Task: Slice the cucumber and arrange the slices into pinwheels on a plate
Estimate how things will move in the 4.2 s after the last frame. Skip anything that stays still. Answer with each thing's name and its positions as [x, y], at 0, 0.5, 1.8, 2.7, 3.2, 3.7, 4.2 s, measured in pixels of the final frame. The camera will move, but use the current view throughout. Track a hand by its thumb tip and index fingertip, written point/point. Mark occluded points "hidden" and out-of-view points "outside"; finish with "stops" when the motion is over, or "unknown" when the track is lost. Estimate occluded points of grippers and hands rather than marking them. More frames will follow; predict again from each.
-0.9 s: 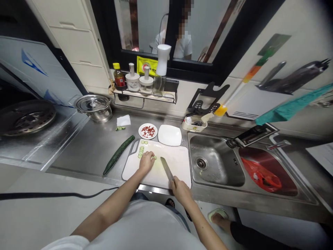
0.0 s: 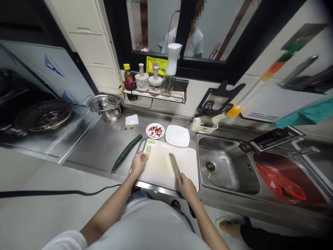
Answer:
thin cucumber slice: [153, 142] [153, 142] [158, 148] [163, 161] stops
left hand: [146, 157]/[146, 157] [148, 153]/[148, 151] [158, 147]/[157, 147] [160, 161]/[161, 160] [158, 159]/[159, 158] stops
right hand: [179, 176]/[179, 178] [180, 176]/[179, 178] [182, 177]/[183, 176] [183, 179]/[183, 179] [182, 183]/[182, 184] [180, 182]/[180, 182] [181, 179]/[181, 179]

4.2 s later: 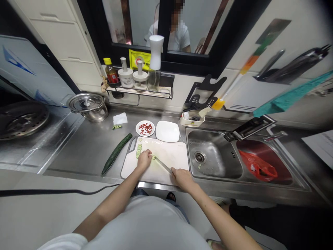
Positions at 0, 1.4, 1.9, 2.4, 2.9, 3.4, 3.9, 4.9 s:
left hand: [149, 156]/[151, 154] [149, 155]/[151, 154] [149, 155]/[151, 153] [149, 155]/[151, 154] [149, 155]/[151, 153] [149, 155]/[151, 154] [152, 157]/[153, 154] [150, 161]/[150, 161]

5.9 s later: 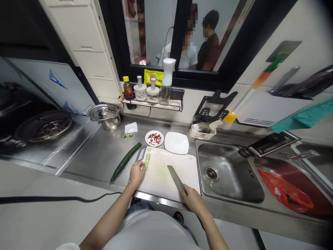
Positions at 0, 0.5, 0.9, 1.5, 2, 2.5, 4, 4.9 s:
kitchen knife with black handle: [178, 183] [179, 181] [180, 181] [178, 183] [178, 186] [176, 186] [173, 186] [171, 182]
thin cucumber slice: [149, 149] [149, 148] [149, 148] [161, 161] [163, 168] stops
left hand: [144, 166]/[144, 165] [149, 151]/[148, 147] [148, 150]/[149, 149] [158, 161]/[160, 158] [160, 168]/[162, 165] stops

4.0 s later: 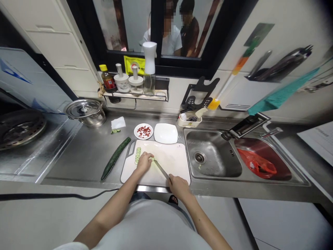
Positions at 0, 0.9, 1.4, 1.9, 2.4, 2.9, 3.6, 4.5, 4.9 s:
kitchen knife with black handle: [165, 174] [163, 171] [163, 171] [163, 171] [163, 171] [164, 172] [162, 169] [164, 167] [166, 164]
right hand: [170, 179]/[170, 180] [168, 176]/[167, 176] [170, 176]/[167, 176] [170, 177]/[168, 176] [170, 177]/[168, 177] [171, 178]/[169, 178] [170, 175]/[167, 174] [173, 171]/[170, 171] [174, 167]/[172, 169]

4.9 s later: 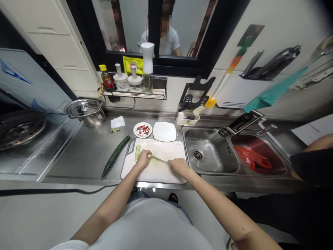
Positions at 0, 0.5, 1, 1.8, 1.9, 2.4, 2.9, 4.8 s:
kitchen knife with black handle: [165, 161] [168, 163] [173, 164] [181, 162] [182, 162] [180, 161] [178, 156] [181, 159]
thin cucumber slice: [151, 156] [151, 156] [152, 156] [152, 156] [153, 156] [148, 159] [137, 160] hidden
left hand: [150, 157]/[151, 155] [149, 157]/[151, 154] [151, 157]/[151, 154] [151, 156]/[151, 156] [150, 156]/[151, 156] [147, 160]/[146, 160] [134, 162]/[135, 161] [157, 138]/[159, 138]
right hand: [173, 163]/[171, 165] [172, 167]/[173, 167] [175, 167]/[176, 168] [181, 163]/[184, 163] [181, 163]/[184, 163] [181, 163]/[184, 161] [179, 157]/[180, 154] [179, 137]/[178, 139]

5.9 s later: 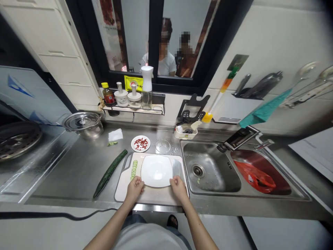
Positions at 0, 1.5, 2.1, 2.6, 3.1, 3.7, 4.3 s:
thin cucumber slice: [132, 178] [132, 178] [132, 178] [132, 179] [129, 180] [143, 173] [148, 167]
left hand: [144, 182]/[141, 183] [142, 186]/[141, 187] [129, 184]/[128, 182] [131, 180]/[130, 180] [129, 180]/[130, 181] [143, 171]/[141, 170] [148, 168]/[147, 165]
right hand: [171, 179]/[172, 182] [170, 184]/[170, 186] [171, 181]/[170, 178] [170, 181]/[169, 178] [170, 182]/[169, 179] [161, 174]/[160, 177] [152, 168]/[150, 166]

